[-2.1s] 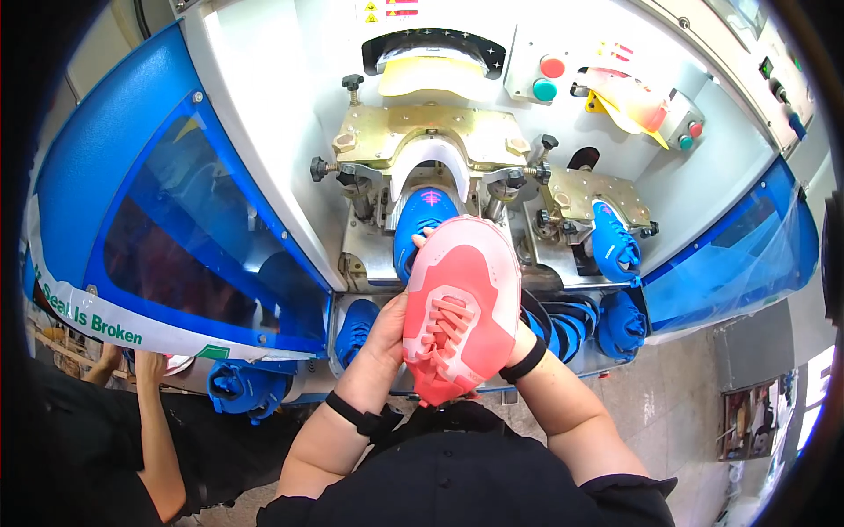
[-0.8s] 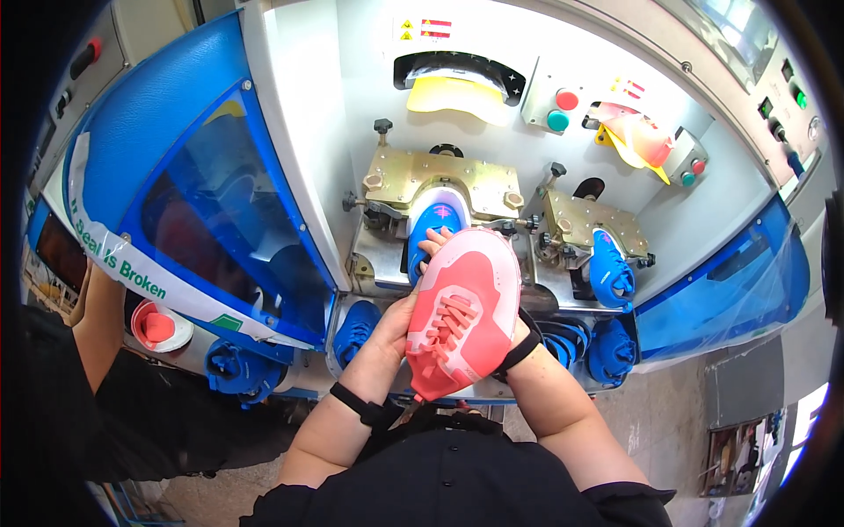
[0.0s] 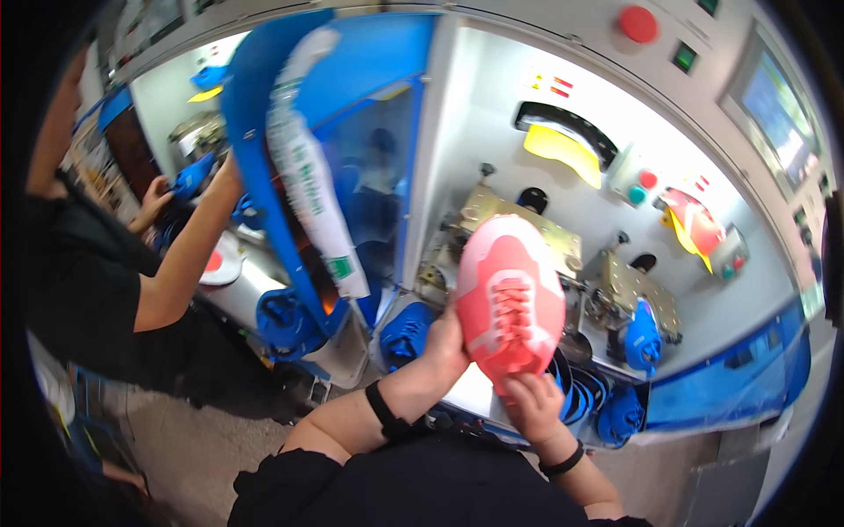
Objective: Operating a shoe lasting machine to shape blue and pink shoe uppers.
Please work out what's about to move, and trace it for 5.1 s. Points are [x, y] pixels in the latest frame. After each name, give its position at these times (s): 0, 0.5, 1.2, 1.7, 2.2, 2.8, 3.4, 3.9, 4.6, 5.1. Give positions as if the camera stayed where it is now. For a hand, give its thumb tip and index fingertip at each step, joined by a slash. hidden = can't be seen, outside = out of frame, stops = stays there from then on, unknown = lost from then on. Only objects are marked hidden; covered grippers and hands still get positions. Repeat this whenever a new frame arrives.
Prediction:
pink shoe upper: [509, 303] [593, 189] [573, 138] stops
blue shoe upper: [641, 336] [641, 336] [641, 336] [641, 336] [641, 336] [637, 336] [650, 347] [387, 322] [412, 330] [410, 334]
left hand: [453, 288]/[482, 291] [388, 329]/[410, 338] [400, 325]/[415, 336] [474, 355]/[477, 372] [566, 376]/[565, 387] [631, 350]/[619, 356] [621, 374]/[621, 369] [371, 349]/[373, 356] [409, 365]/[407, 370] [522, 384]/[519, 387]
right hand: [504, 392]/[508, 381] [609, 229]/[622, 216] [601, 229]/[601, 216] [603, 404]/[599, 403] [639, 408]/[639, 404] [574, 448]/[570, 446] [567, 429]/[564, 426] [539, 427]/[535, 424] [710, 293]/[729, 283] [728, 276]/[737, 262]

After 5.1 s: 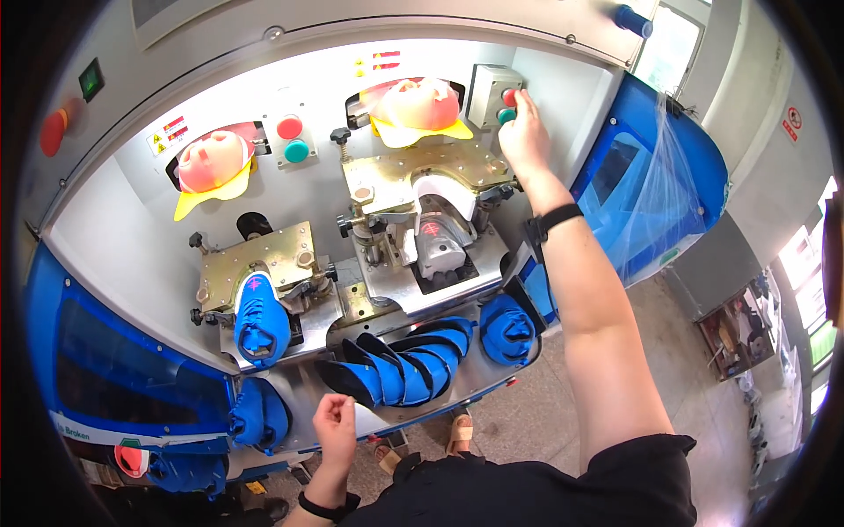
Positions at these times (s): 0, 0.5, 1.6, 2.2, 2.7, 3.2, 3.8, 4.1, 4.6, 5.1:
pink shoe upper: [415, 104] [412, 104] [448, 277] [445, 267] [445, 268] [445, 269] [446, 271] stops
left hand: [350, 399]/[349, 403] [446, 352]/[445, 356] [445, 317]/[446, 316] [446, 304]/[449, 306] [446, 303]/[449, 305] [443, 303]/[447, 307] [440, 311]/[449, 321] [442, 310]/[450, 321] [352, 407]/[367, 414] [355, 432]/[365, 442]
right hand: [509, 119]/[513, 96] [433, 105]/[438, 89] [471, 337]/[477, 315] [450, 292]/[442, 265] [450, 292]/[443, 266] [450, 289]/[445, 267] [439, 286]/[435, 263] [442, 285]/[436, 264] [425, 346]/[419, 339] [365, 385]/[366, 380]

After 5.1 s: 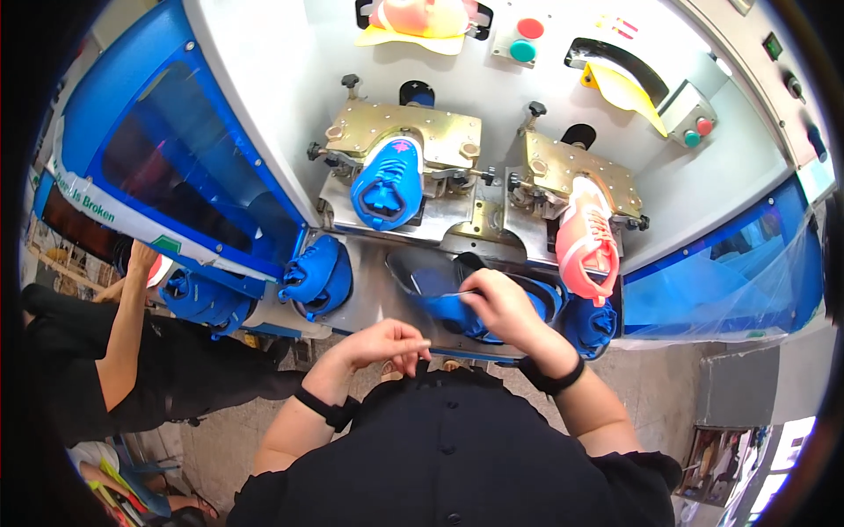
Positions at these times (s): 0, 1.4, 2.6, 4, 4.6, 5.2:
pink shoe upper: [422, 14] [422, 14] [407, 10] hidden hidden [397, 9]
blue shoe upper: [388, 183] [388, 183] [388, 183] [390, 181] [300, 258] [312, 265]
blue shoe upper: [433, 290] [625, 73] stops
left hand: [424, 338]/[424, 352] [397, 290]/[414, 285] [345, 254]/[357, 257] [393, 230]/[386, 217] [290, 288]/[284, 277] [325, 285]/[312, 261]
right hand: [467, 297]/[469, 293] [659, 156]/[663, 145] [425, 17]/outside [419, 358]/[421, 369] [424, 357]/[421, 361] [415, 5]/outside

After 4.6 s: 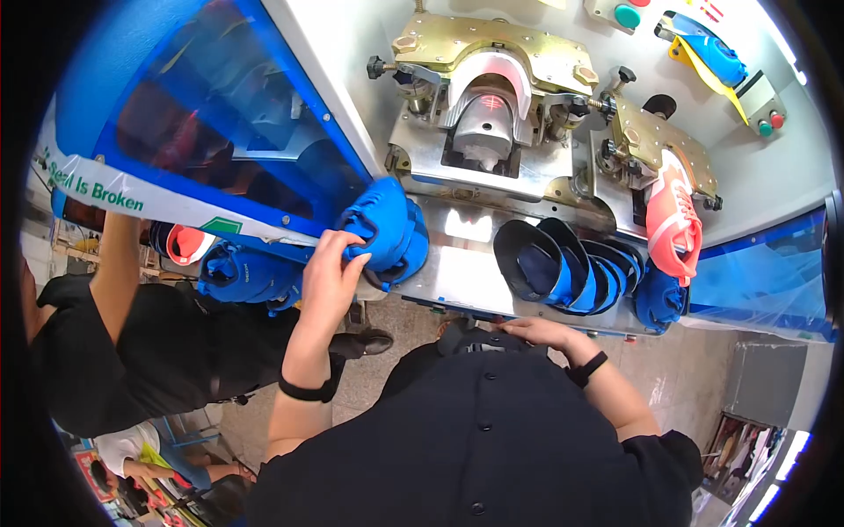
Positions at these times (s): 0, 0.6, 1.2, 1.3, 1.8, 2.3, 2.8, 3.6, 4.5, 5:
pink shoe upper: hidden outside [470, 178] [475, 164] [472, 155] [474, 151] [477, 147] [476, 160] stops
blue shoe upper: [530, 261] [530, 261] [530, 261] [530, 261] [530, 261] [530, 261] [530, 261] [530, 261] [578, 211] outside
left hand: [368, 259]/[360, 246] [423, 259]/[409, 231] [437, 227]/[461, 220] [439, 205]/[466, 207] [446, 187]/[471, 190] [445, 185]/[472, 191] [442, 188]/[469, 197] [419, 204]/[453, 214] [548, 242]/[564, 214] [445, 227]/[473, 219]
right hand: [503, 327]/[497, 329] outside [453, 261]/[470, 248] [451, 245]/[470, 223] [456, 175]/[473, 135] [459, 176]/[472, 140] [449, 164]/[476, 132] [502, 188]/[514, 160] [638, 255]/[607, 243] [555, 42]/[564, 11]

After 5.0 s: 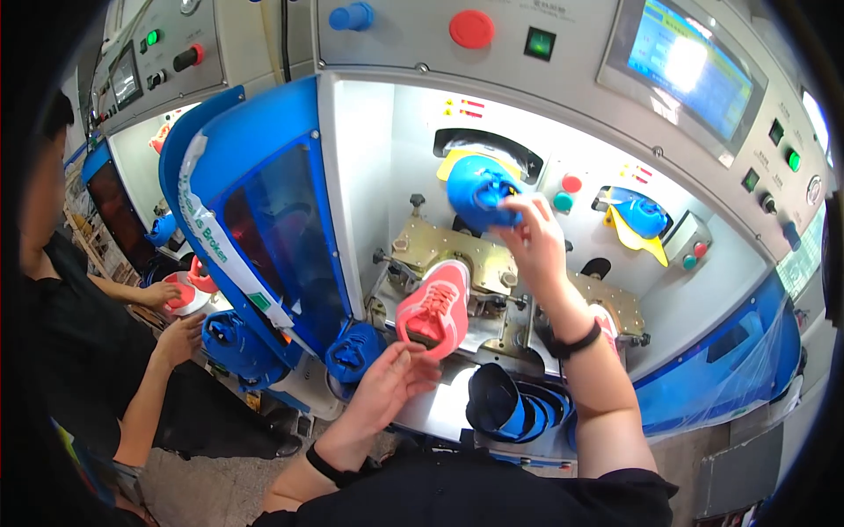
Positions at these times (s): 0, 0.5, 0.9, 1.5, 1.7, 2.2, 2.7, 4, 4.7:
blue shoe upper: [483, 192] [489, 154] stops
left hand: [402, 351]/[423, 349] [379, 369]/[390, 366] [434, 387]/[443, 386] [504, 422]/[499, 415] [514, 418]/[507, 416] [488, 402]/[480, 404] [426, 364]/[421, 347] [442, 362]/[430, 353] [437, 371]/[425, 359]
right hand: [497, 232]/[506, 210] [537, 217]/[565, 192] [536, 251]/[552, 219] [537, 454]/[537, 449] [555, 451]/[555, 445] [528, 450]/[529, 455] [516, 448]/[518, 457] [465, 474]/[462, 477] [442, 465]/[440, 467]

